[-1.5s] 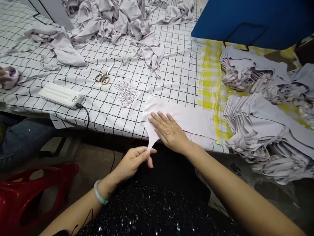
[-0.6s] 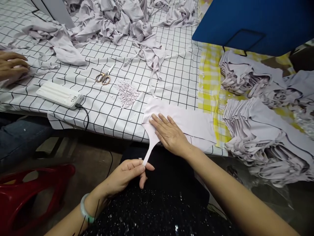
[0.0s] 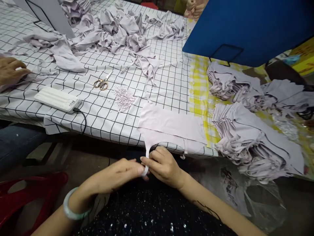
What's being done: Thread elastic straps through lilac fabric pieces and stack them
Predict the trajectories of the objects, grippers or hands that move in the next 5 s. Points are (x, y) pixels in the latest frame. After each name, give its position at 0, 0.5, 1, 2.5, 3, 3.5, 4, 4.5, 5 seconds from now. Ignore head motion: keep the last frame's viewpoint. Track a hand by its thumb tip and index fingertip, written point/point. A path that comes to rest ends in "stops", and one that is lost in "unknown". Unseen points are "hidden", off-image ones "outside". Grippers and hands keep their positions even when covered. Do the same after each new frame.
lilac fabric top with straps: (170, 127) (171, 124) (170, 123) (171, 123) (171, 122) (171, 122) (171, 123) (171, 123) outside
left hand: (144, 167)/(149, 180) (154, 148)/(155, 154) (153, 147)/(154, 148) (158, 122)/(158, 126) (159, 123)/(158, 126) (159, 122)/(158, 127) (151, 115)/(154, 113) (146, 107)/(144, 103) outside/(286, 101)
right hand: (148, 163)/(139, 158) (158, 129)/(153, 129) (173, 110)/(167, 110) (163, 123)/(159, 129) (163, 121)/(160, 127) (162, 122)/(159, 129) (176, 148)/(170, 150) (200, 118)/(208, 122) outside

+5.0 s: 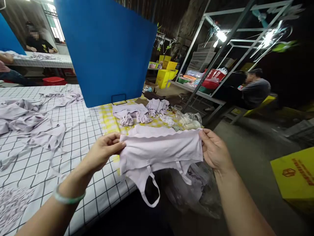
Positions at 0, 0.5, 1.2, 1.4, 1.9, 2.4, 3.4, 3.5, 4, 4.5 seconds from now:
lilac fabric top with straps: (161, 151) (156, 137) stops
lilac fabric top with straps: (49, 136) (49, 136) (49, 136) (49, 136) (49, 136) (53, 141) (111, 158) (112, 159) (82, 203) (92, 177)
left hand: (127, 144)/(124, 141) (141, 128)/(138, 125) (149, 131)/(148, 125) (154, 158)/(149, 152) (141, 166)/(144, 163) (63, 169)/(64, 161) (92, 157)/(97, 155) (92, 158)/(94, 158) outside (37, 197)/(39, 195)
right hand: (200, 132)/(198, 132) (176, 126)/(176, 128) (167, 131)/(166, 127) (162, 127)/(158, 121) (152, 134)/(148, 129) (63, 149)/(55, 151) (116, 157)/(114, 160) (124, 158)/(119, 160) (105, 185)/(110, 194) (118, 172)/(125, 177)

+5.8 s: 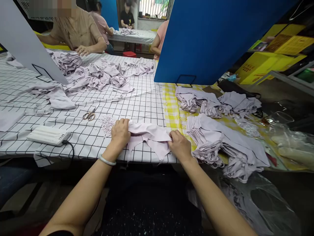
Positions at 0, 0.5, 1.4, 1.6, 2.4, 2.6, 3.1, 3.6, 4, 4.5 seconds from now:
lilac fabric top with straps: (150, 134) (156, 131) (147, 138) (149, 139) (142, 138) (144, 139) (149, 135) (152, 135) (155, 135) (162, 137)
left hand: (125, 128)/(129, 122) (122, 129)/(126, 121) (122, 128)/(123, 130) (128, 129)/(128, 131) (114, 125)/(114, 127) (122, 126)/(122, 126) (121, 125)/(122, 126) (127, 122)/(126, 124) (142, 137)/(145, 127) (169, 154)/(178, 158)
right hand: (173, 138)/(171, 138) (188, 128)/(186, 119) (173, 130)/(173, 131) (172, 130)/(174, 132) (169, 129)/(172, 132) (167, 129)/(170, 133) (175, 124)/(178, 127) (176, 125)/(177, 127) (167, 135)/(168, 127) (173, 171)/(170, 172)

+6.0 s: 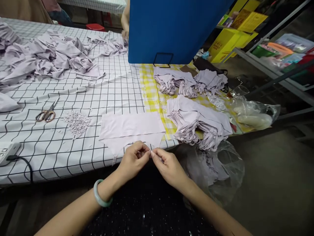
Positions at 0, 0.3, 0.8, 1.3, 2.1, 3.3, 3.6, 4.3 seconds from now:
lilac fabric top with straps: (132, 128) (131, 127) (131, 126) (131, 126) (132, 125) (131, 134) (126, 136) (121, 135)
left hand: (151, 152)/(149, 155) (146, 138)/(148, 138) (143, 134)/(147, 133) (143, 129)/(143, 132) (143, 129)/(145, 131) (112, 163)/(119, 157) (117, 161)/(122, 159) (100, 151)/(106, 152)
right hand: (151, 153)/(153, 163) (153, 140)/(154, 148) (149, 132)/(147, 136) (149, 129)/(146, 132) (146, 130)/(145, 135) (117, 182)/(119, 190) (130, 188)/(120, 185) (100, 155)/(101, 164)

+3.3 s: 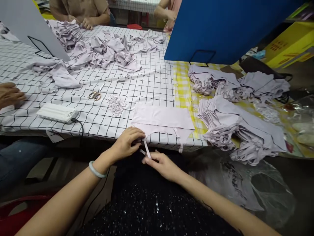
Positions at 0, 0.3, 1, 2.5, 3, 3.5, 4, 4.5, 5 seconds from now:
lilac fabric top with straps: (162, 121) (161, 120) (162, 119) (162, 121) (163, 122) (163, 121) (163, 121) (158, 123) (171, 120)
left hand: (140, 141)/(147, 138) (144, 142)/(148, 141) (138, 125)/(143, 128) (148, 119)/(151, 121) (147, 116)/(150, 121) (149, 114)/(154, 116) (152, 126)/(157, 114) (138, 106)/(138, 103) unknown
right hand: (143, 158)/(143, 166) (164, 159)/(154, 155) (140, 127)/(137, 136) (150, 123)/(149, 126) (149, 119)/(148, 122) (155, 119)/(151, 124) (166, 145)/(161, 145) (182, 111)/(185, 110) (273, 115)/(267, 109)

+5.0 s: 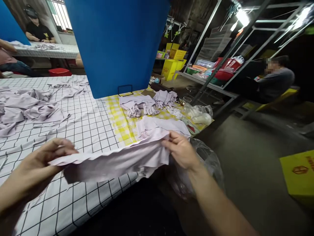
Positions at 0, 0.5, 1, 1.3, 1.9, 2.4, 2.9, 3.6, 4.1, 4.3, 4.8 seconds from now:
lilac fabric top with straps: (118, 162) (169, 127) (163, 127) (168, 124) (166, 127) (166, 127) (166, 127) (166, 127) (166, 127) (166, 127) hidden
right hand: (159, 142)/(159, 135) (194, 117)/(193, 118) (185, 119)/(184, 120) (175, 116)/(171, 113) (157, 122)/(152, 120) (169, 114)/(163, 112) (180, 157)/(181, 153) (168, 120)/(164, 112) (133, 124)/(130, 116) (85, 135)/(81, 128) (49, 122)/(42, 112)

